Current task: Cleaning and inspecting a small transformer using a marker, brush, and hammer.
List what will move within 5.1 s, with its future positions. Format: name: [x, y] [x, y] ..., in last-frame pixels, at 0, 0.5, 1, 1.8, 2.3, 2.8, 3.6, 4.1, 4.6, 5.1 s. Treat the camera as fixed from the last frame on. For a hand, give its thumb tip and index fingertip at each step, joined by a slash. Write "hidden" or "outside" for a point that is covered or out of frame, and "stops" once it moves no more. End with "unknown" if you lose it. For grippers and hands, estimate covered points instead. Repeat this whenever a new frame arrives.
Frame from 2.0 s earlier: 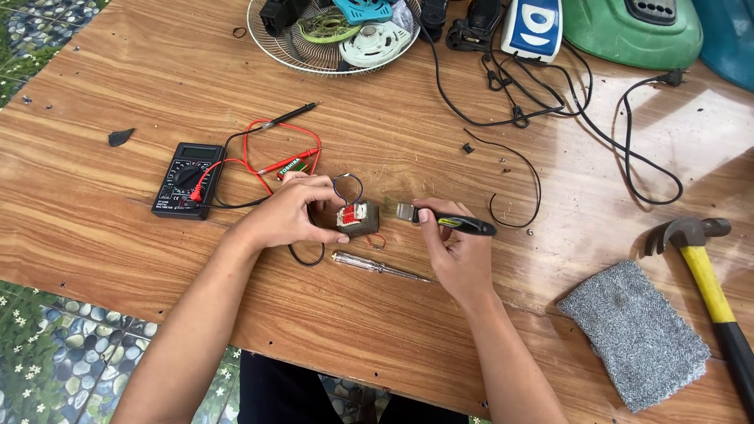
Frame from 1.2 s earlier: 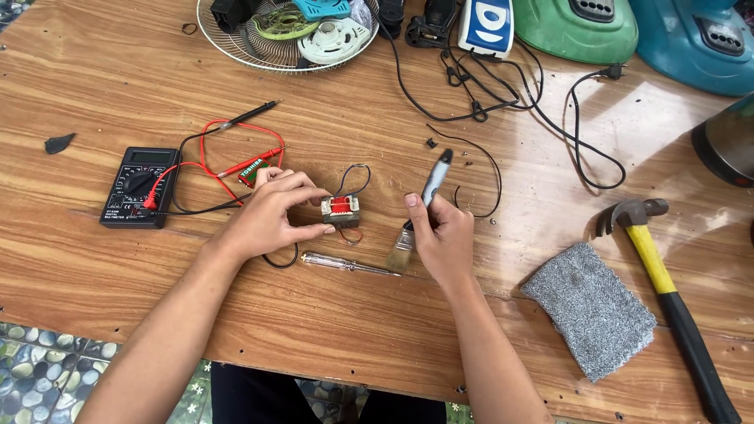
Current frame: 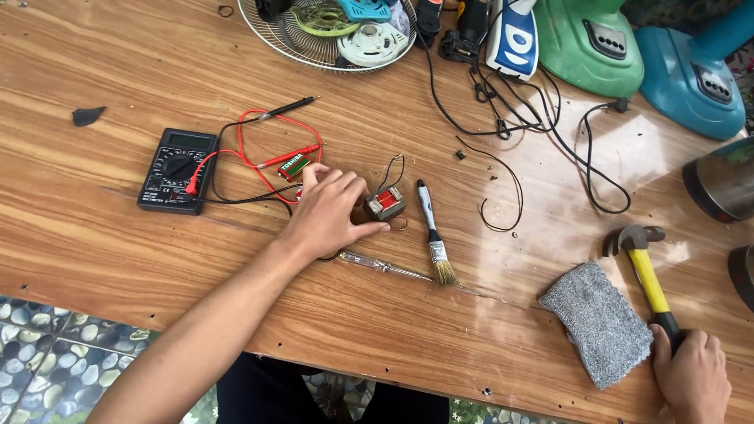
small transformer with red coil: [385, 204] [388, 194] [382, 192] [377, 190] [372, 189] [370, 181] [363, 186] [372, 192] [363, 185] [359, 184]
claw hammer with yellow and black handle: [657, 304] [699, 293] [433, 294] [444, 288] [431, 283] [436, 274] [487, 284] [470, 283] [476, 287] [443, 271]
left hand: [390, 231]/[359, 204] [389, 216]/[371, 185] [386, 213]/[371, 182] [379, 213]/[366, 184] [376, 209]/[358, 183] [373, 208]/[357, 183] [367, 207]/[354, 176] [373, 214]/[366, 183] [366, 212]/[341, 124] [359, 208]/[346, 157]
right hand: [654, 328]/[683, 345] [668, 327]/[632, 315] [424, 327]/[423, 335] [431, 321]/[426, 328] [430, 321]/[425, 326] [424, 317]/[416, 314] [458, 320]/[452, 318] [441, 320]/[439, 318] [445, 319]/[444, 321] [423, 307]/[417, 306]

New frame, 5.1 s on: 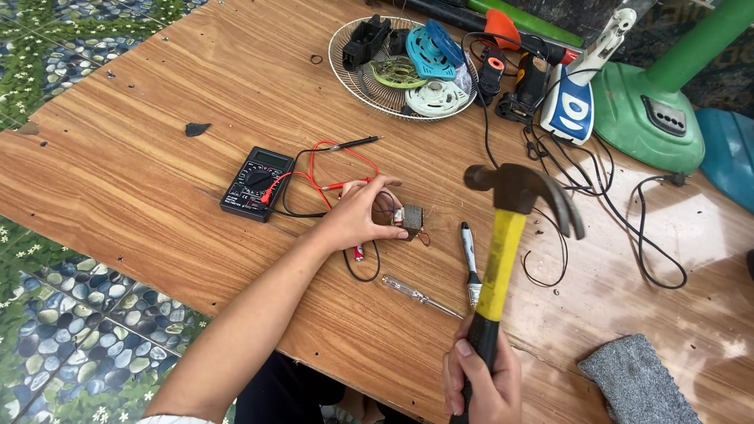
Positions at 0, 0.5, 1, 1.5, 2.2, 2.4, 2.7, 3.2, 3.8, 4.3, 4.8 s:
small transformer with red coil: [410, 218] [409, 218] [409, 220] [411, 219] [407, 220] [408, 219] [407, 220] [429, 245] [428, 235] [431, 240] [433, 240]
claw hammer with yellow and black handle: [490, 304] [488, 295] [470, 298] [591, 295] [510, 309] [552, 319] [653, 336] [646, 354] [640, 343] stops
left hand: [407, 239]/[401, 193] [404, 240]/[401, 210] [405, 242]/[400, 211] [406, 241]/[400, 211] [406, 242]/[402, 200] [410, 245]/[410, 192] [410, 243]/[408, 211] [416, 259]/[430, 237] [417, 250]/[428, 231] [419, 252]/[428, 241] [420, 252]/[434, 239]
right hand: [461, 341]/[455, 340] [463, 336]/[455, 333] [449, 337]/[441, 332] [508, 368]/[504, 349] [493, 350]/[484, 345] [533, 355]/[523, 346] [632, 365]/[656, 369] [648, 372]/[677, 371] [453, 243]/[447, 237] [447, 247]/[445, 246] [450, 248]/[445, 247]

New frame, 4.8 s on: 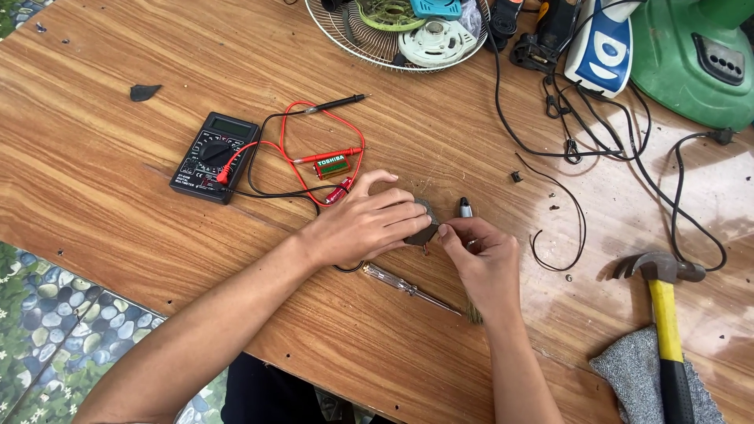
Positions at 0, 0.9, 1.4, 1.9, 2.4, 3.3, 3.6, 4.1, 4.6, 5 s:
left hand: [407, 240]/[423, 225] [407, 241]/[423, 221] [403, 236]/[419, 208] [405, 235]/[421, 206] [408, 238]/[424, 210] [409, 236]/[422, 207] [411, 236]/[422, 206] [410, 235]/[423, 204] [403, 233]/[417, 198] [419, 238]/[424, 194]
right hand: [443, 234]/[438, 232] [443, 230]/[439, 227] [433, 235]/[438, 218] [439, 229]/[435, 211] [439, 224]/[423, 208] [442, 223]/[425, 208] [442, 224]/[427, 210] [440, 222]/[426, 208] [453, 221]/[438, 203] [408, 243]/[420, 198]

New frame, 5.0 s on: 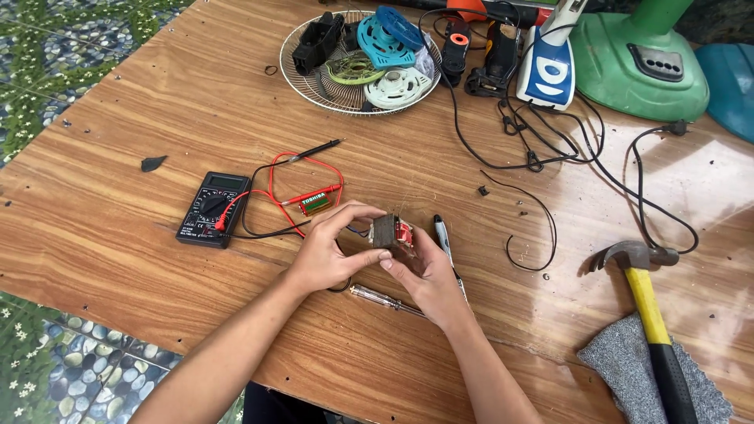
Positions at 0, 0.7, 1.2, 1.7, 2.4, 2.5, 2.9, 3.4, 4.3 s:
small transformer with red coil: [391, 232] [388, 236] [381, 245] stops
left hand: [389, 254]/[386, 215] [389, 259]/[383, 206] [378, 250]/[377, 222] [369, 242]/[376, 219] [369, 255]/[383, 232] stops
right hand: [386, 262]/[391, 220] [383, 257]/[404, 236] [382, 265]/[393, 241] stops

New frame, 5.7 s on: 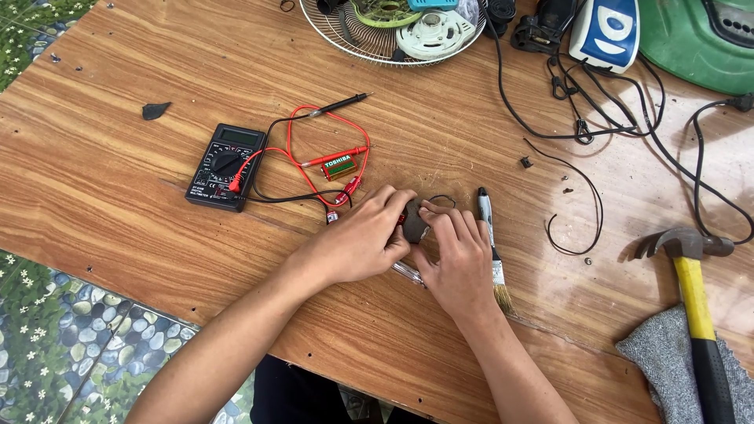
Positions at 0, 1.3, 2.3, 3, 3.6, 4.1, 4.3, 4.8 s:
left hand: [397, 235]/[414, 196] [400, 231]/[413, 195] [420, 230]/[427, 213] [425, 232]/[420, 218] [425, 230]/[431, 210] stops

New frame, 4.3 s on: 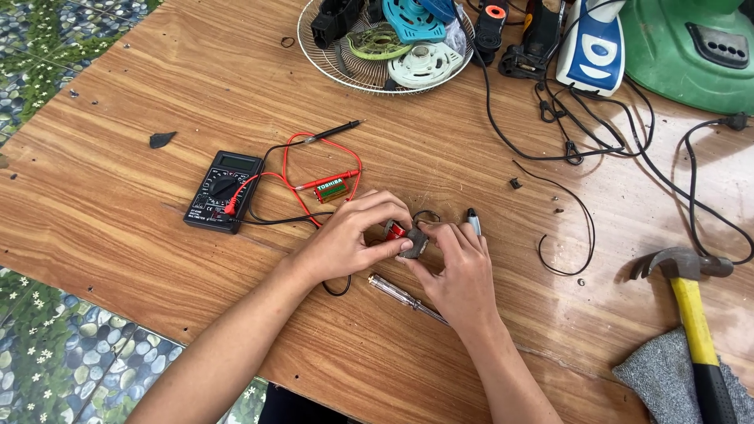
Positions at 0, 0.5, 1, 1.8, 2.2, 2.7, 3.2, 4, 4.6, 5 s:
left hand: [409, 243]/[416, 228] [411, 244]/[415, 229] [413, 245]/[411, 232] [410, 243]/[406, 230] [409, 240]/[406, 228] [410, 241]/[407, 229] [408, 242]/[405, 231] [404, 243]/[396, 234] [387, 234]/[390, 232] [383, 240]/[386, 240]
right hand: [409, 260]/[422, 236] [408, 261]/[421, 236] [409, 262]/[422, 237] [405, 261]/[418, 236] [406, 259]/[418, 235] [406, 262]/[417, 235] [406, 263]/[416, 236] [401, 264]/[410, 238] [396, 262]/[414, 242] [394, 266]/[413, 246]

